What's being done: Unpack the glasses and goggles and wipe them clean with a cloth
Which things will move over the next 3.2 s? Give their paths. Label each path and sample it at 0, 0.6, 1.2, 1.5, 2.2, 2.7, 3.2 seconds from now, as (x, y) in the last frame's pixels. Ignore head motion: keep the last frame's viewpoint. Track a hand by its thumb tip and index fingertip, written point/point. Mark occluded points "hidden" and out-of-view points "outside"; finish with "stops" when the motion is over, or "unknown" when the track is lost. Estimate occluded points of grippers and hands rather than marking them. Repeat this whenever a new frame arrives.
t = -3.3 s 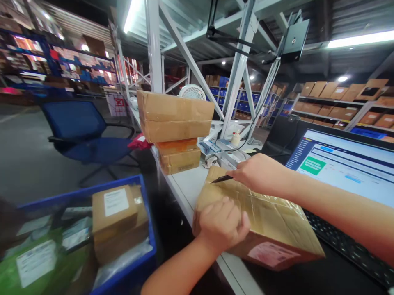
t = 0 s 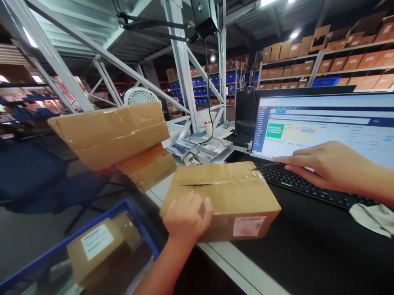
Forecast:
taped cardboard box with pink-stamped label: (222, 201) (221, 201) (217, 200) (211, 196) (211, 196) (211, 197) (202, 224)
black utility knife: (271, 166) (247, 176) (305, 162) (272, 190) (256, 186) (246, 151) hidden
left hand: (204, 198)/(199, 209) (199, 201)/(198, 212) (197, 196)/(207, 175) (199, 183)/(200, 175) (195, 187)/(199, 179) (248, 228)/(243, 207) outside/(174, 266)
right hand: (285, 165)/(273, 161) (267, 173)/(256, 172) (312, 173)/(308, 179) (273, 207)/(259, 218) (271, 183)/(261, 181) (243, 158)/(245, 161) unknown

